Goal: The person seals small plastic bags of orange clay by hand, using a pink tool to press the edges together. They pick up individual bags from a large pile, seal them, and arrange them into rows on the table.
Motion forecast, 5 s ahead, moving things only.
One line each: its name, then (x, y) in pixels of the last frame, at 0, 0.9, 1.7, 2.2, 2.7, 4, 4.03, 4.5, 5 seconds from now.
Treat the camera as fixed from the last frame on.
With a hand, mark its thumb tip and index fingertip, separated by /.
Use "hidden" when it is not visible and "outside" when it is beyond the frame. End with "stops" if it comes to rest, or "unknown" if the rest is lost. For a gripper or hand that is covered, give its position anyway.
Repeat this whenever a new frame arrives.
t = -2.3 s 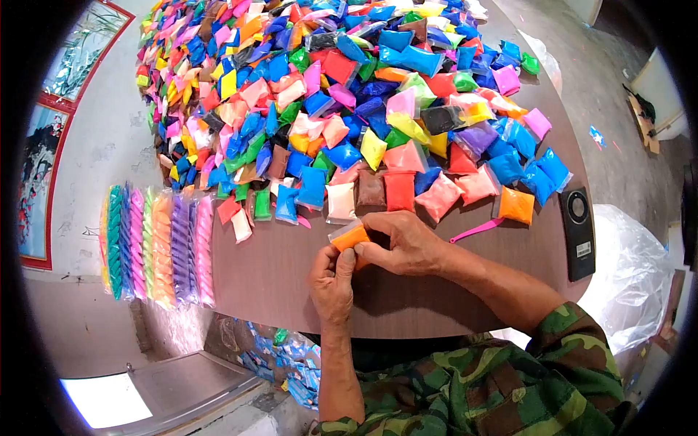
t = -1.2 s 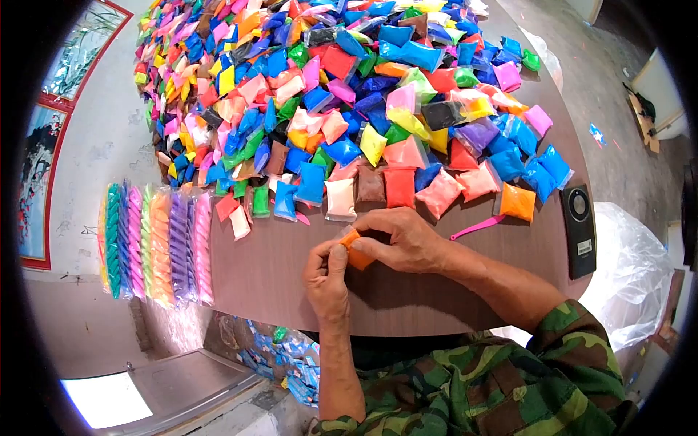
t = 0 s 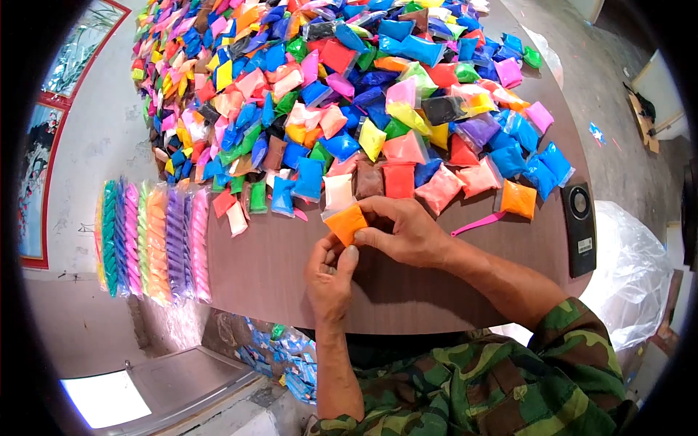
small bag of orange clay: (346, 225) (347, 234) (346, 240) (346, 234) (347, 232) (324, 241) (324, 242) (328, 240) (343, 248)
right hand: (358, 238)/(353, 212) (357, 243)/(361, 232) (357, 238)/(355, 229) (357, 242)/(347, 223) (356, 239)/(352, 217) (354, 239)/(349, 225) (354, 240)/(349, 226) stops

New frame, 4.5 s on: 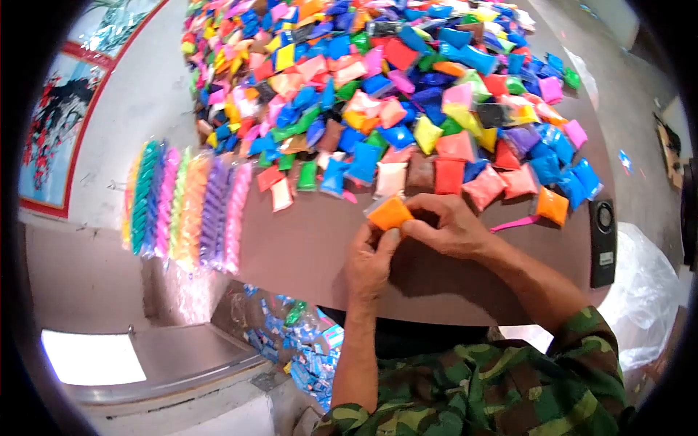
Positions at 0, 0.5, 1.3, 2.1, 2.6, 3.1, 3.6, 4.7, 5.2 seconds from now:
small bag of orange clay: (389, 214) (404, 221) (345, 245) (359, 238) (359, 238) (359, 238) (332, 235) (306, 242) (306, 242)
small bag of orange clay: (551, 206) (551, 206) (551, 206) (551, 206) (551, 206) (551, 206) (551, 206) (485, 195) (403, 234)
left hand: (395, 228)/(391, 213) (395, 230)/(393, 221) (329, 252)/(320, 235) (333, 204)/(321, 193) (328, 214)/(318, 204) (299, 220)/(295, 222) (314, 230)/(302, 218) (475, 220)/(473, 198) (394, 233)/(392, 223)
right hand: (405, 227)/(400, 209) (406, 228)/(404, 213) (406, 221)/(403, 212) (407, 220)/(406, 215) (407, 224)/(406, 219) (409, 227)/(411, 223) (410, 228)/(416, 226) (414, 216)/(408, 213) (404, 230)/(399, 217)

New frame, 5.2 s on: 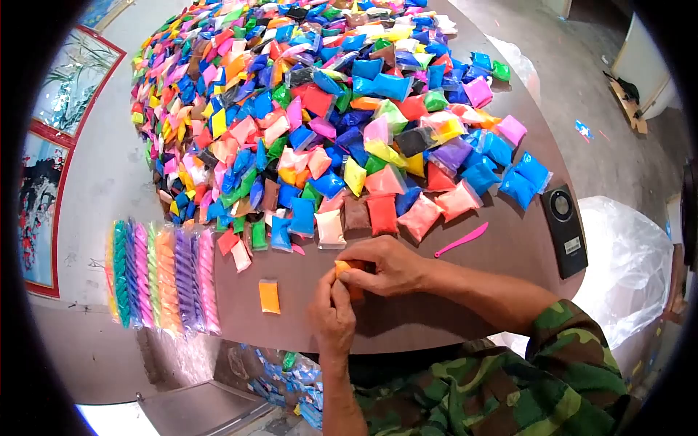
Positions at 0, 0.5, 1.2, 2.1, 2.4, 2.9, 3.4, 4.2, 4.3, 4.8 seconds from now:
left hand: (337, 279)/(337, 269) (342, 282)/(341, 274) (349, 283)/(348, 278) (337, 281)/(337, 279) (330, 283)/(334, 277) stops

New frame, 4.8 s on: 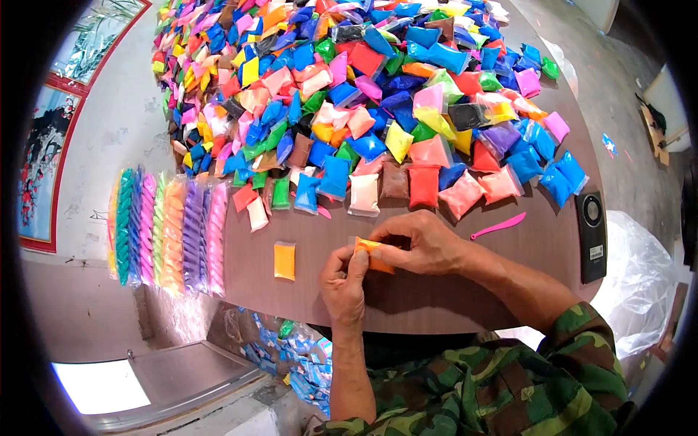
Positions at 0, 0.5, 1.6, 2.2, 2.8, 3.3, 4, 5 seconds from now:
small bag of orange clay: (373, 255) (361, 243) (376, 249) (362, 239) (364, 241) (368, 239) (386, 236) (401, 258)
left hand: (362, 255)/(360, 246) (372, 253)/(362, 236) (368, 254)/(365, 244) (376, 254)/(368, 242) (370, 251)/(364, 239) (377, 255)/(370, 241) (349, 268)/(336, 256) (303, 282)/(289, 271)
right hand: (377, 251)/(377, 241) (378, 250)/(373, 234) (378, 247)/(378, 236) (375, 249)/(376, 233) (377, 248)/(376, 237) (377, 247)/(376, 234) (381, 255)/(381, 233) (479, 274)/(487, 244)

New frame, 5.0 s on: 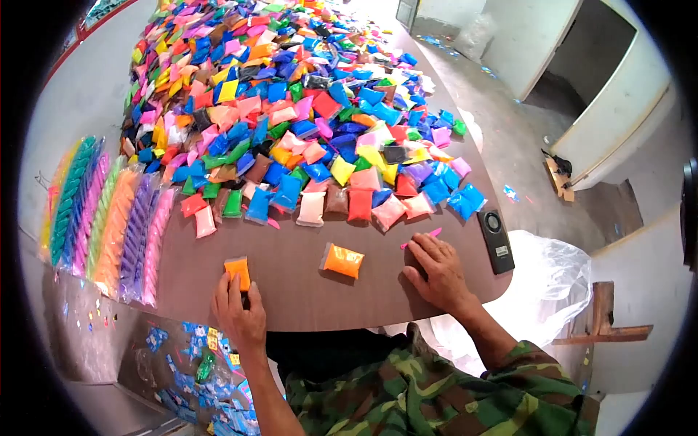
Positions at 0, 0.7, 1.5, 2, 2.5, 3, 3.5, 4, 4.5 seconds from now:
small bag of orange clay: (238, 274) (338, 299) (347, 297) (341, 291) (338, 298) stops
pink plastic knife tool: (421, 239) (402, 286) (325, 318) (335, 298) (333, 306) (324, 286) (330, 281) (326, 298) (306, 314)
left hand: (251, 287)/(237, 276) (353, 317)/(341, 301) (318, 318)/(328, 321) (331, 305)/(328, 300) (328, 309)/(326, 304) (320, 292)/(318, 291) (325, 285)/(322, 285) (323, 304)/(318, 304) (308, 322)/(305, 325)
right hand: (409, 270)/(413, 244) (389, 329)/(387, 305) (348, 356)/(333, 349) (351, 330)/(345, 307) (350, 330)/(348, 314) (352, 328)/(350, 316) (352, 328)/(350, 315) (350, 326)/(347, 310) (350, 322)/(347, 308)

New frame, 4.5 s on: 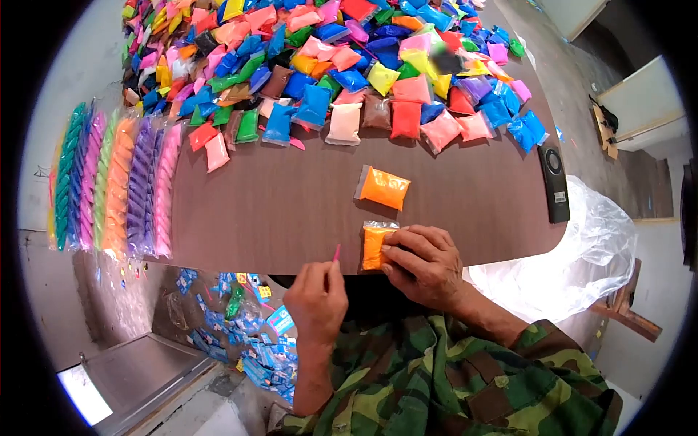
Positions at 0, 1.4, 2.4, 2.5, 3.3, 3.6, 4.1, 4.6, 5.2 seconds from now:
pink plastic knife tool: (336, 256) (358, 260) (368, 259) (353, 258) (366, 242) (336, 231) (341, 245) (379, 242) (376, 234)
left hand: (338, 265)/(334, 270) (355, 267)/(350, 271) (367, 267)/(360, 271) (350, 266)/(344, 270) (361, 250)/(356, 253) (333, 240)/(328, 242) (341, 258)/(336, 259) (376, 250)/(369, 252) (374, 244)/(369, 244)
right hand: (389, 267)/(387, 251) (386, 264)/(389, 247) (382, 269)/(389, 247) (382, 269)/(389, 248) (382, 270)/(388, 248) (383, 267)/(391, 246) (391, 237)/(404, 239) (393, 242)/(395, 226) (397, 240)/(398, 231)

